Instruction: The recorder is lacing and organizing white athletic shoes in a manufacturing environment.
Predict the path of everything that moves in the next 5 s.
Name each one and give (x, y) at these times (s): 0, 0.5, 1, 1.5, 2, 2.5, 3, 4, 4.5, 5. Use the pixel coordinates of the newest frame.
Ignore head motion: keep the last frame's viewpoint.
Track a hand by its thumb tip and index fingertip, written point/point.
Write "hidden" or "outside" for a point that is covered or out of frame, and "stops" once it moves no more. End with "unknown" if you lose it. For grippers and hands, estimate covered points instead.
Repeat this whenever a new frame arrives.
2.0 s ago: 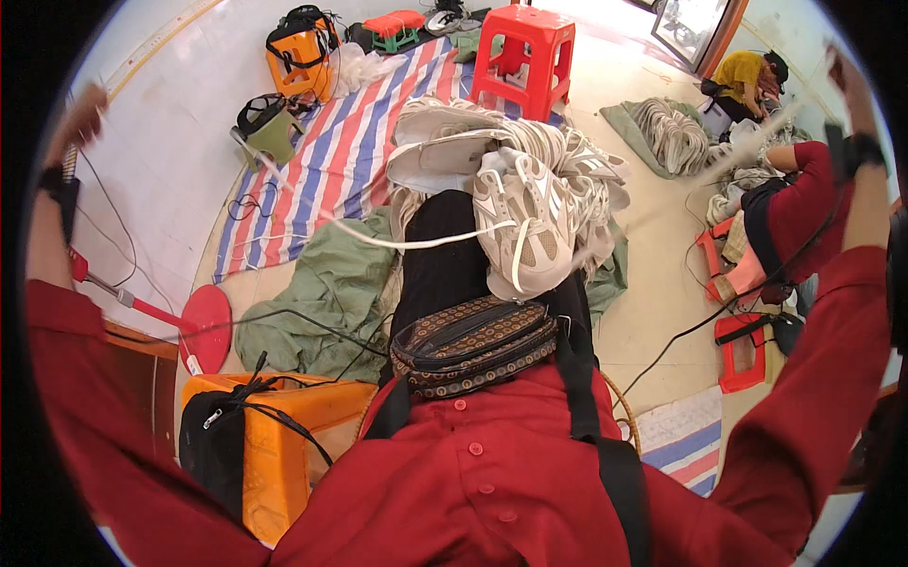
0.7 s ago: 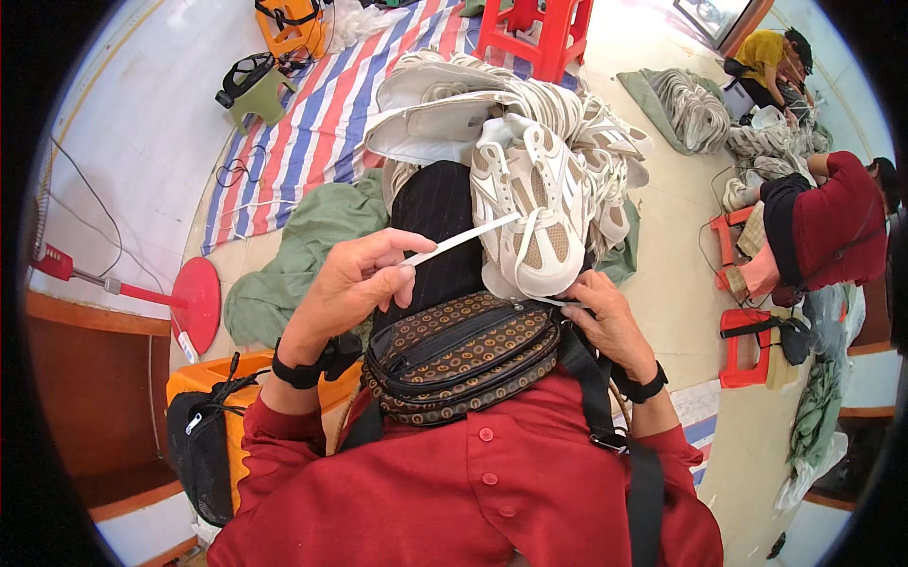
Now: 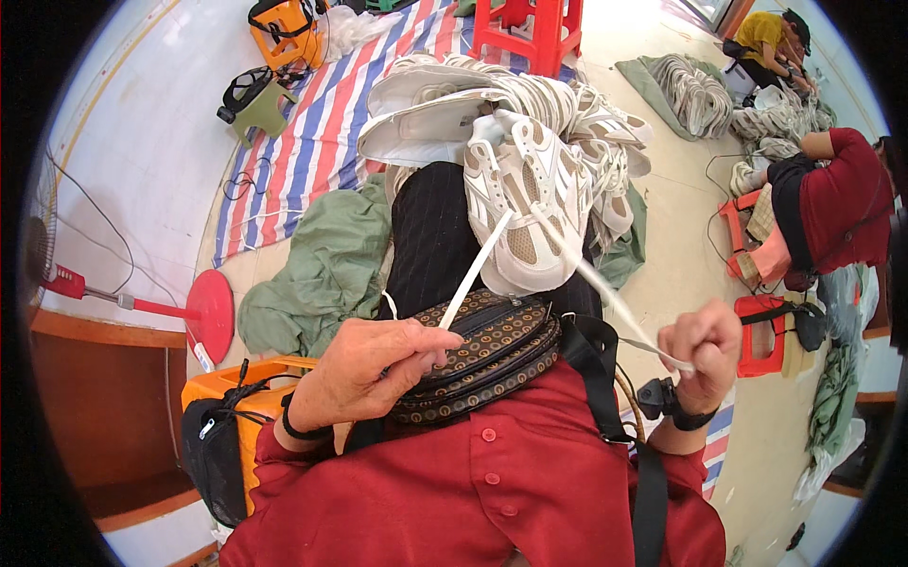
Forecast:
white flat shoelace: (522, 218) (518, 220) (465, 363) (488, 215) (539, 321) (529, 209) (527, 209) (520, 208) (529, 214) (530, 218)
left hand: (431, 358)/(455, 342) (450, 399)/(483, 383) (451, 407)/(484, 386) (441, 419)/(470, 414) (704, 134)/(736, 90) (449, 235)/(463, 204) (418, 217)/(425, 205) (385, 229)/(391, 216) (482, 195)/(494, 186) (497, 185)/(511, 182)
right hand: (707, 348)/(695, 337) (796, 215)/(788, 213) (212, 284)/(191, 262) (572, 243)/(563, 234) (637, 186)/(629, 172) (746, 209)/(740, 204) (603, 256)/(600, 246) (604, 240)/(607, 240) (720, 293)/(720, 284) (744, 357)/(746, 350)

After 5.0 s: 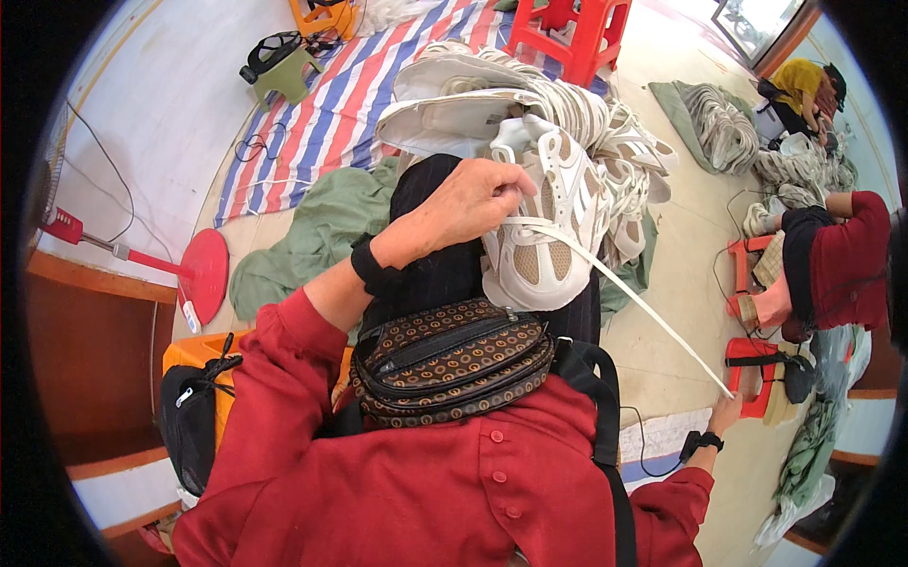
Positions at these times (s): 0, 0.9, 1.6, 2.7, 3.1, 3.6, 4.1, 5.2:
white flat shoelace: (539, 225) (553, 228) (553, 232) (554, 232) (552, 231) (551, 231) (552, 230) (560, 230)
left hand: (515, 194)/(530, 194) (537, 201)/(546, 206) (544, 210)/(554, 215) (544, 213)/(556, 214) (543, 212)/(556, 214) (543, 215)/(556, 215) (543, 213)/(556, 214) (547, 214)/(544, 222)
right hand: (729, 399)/(732, 393) (739, 365)/(738, 361) (594, 221)/(596, 213) (587, 219)/(589, 211) (584, 220)/(586, 209) (581, 221)/(580, 209) (579, 217)/(581, 207) (609, 186)/(582, 206)

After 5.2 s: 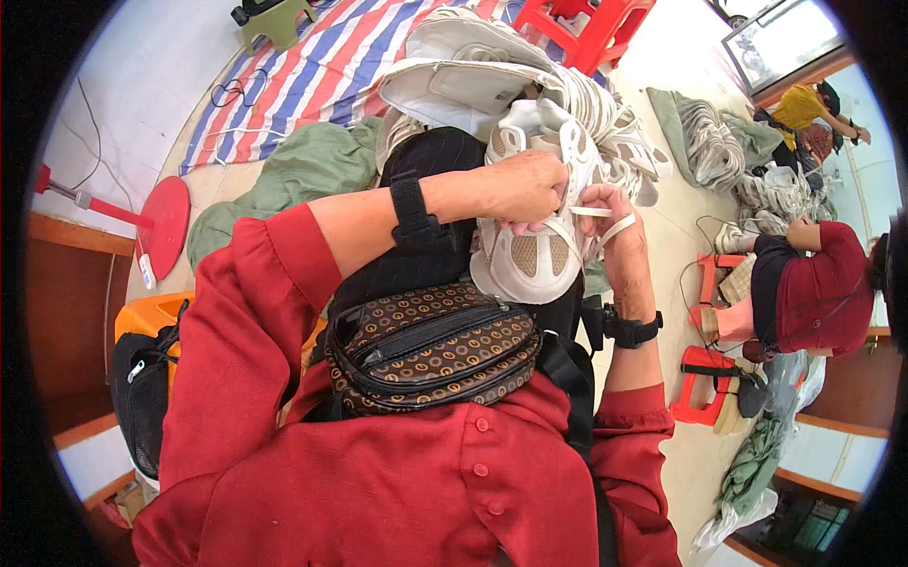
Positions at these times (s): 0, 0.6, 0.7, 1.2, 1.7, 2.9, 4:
white flat shoelace: (559, 223) (533, 207) (531, 206) (522, 208) (525, 204) (524, 206) (498, 195)
left hand: (549, 204)/(543, 211) (262, 109)/(265, 101) (209, 120)/(210, 113) (98, 181)/(96, 182) (113, 187)/(109, 180) (472, 191)/(475, 182) (269, 131)/(268, 132)
right hand: (618, 187)/(585, 201) (643, 183)/(584, 189) (646, 184)/(586, 189) (568, 213)/(577, 199) (573, 211)/(573, 204) (570, 221)/(567, 216) (541, 221)/(539, 210)

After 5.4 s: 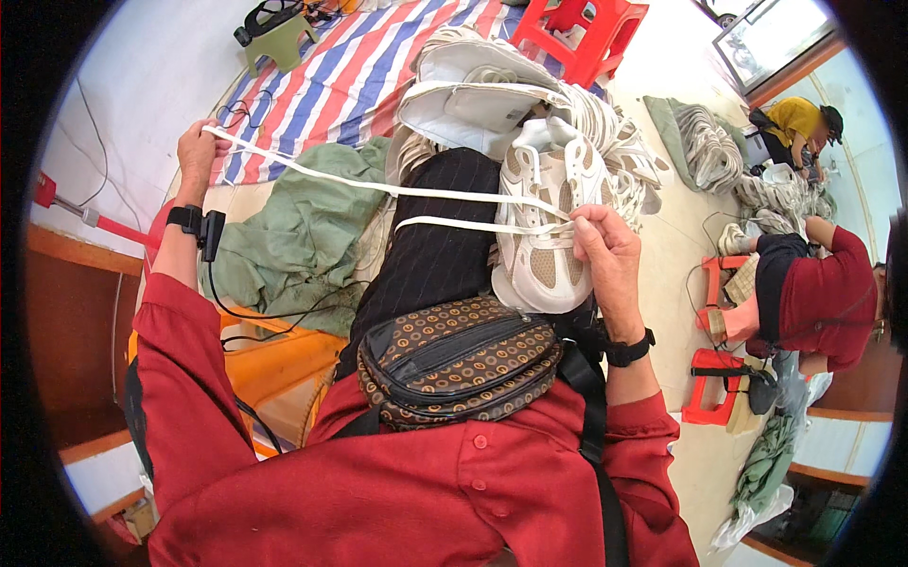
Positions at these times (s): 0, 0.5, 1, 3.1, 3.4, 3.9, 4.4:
left hand: (211, 125)/(219, 123) (336, 116)/(346, 109) (529, 251)/(538, 242) (508, 214)/(510, 203) (517, 219)/(513, 207) (521, 208)/(520, 198) (514, 215)/(518, 213)
right hand: (578, 222)/(570, 216) (582, 221)/(573, 216) (626, 261)/(625, 237) (558, 222)/(556, 221) (558, 219)/(555, 220) (567, 200)/(555, 203) (549, 212)/(544, 222)

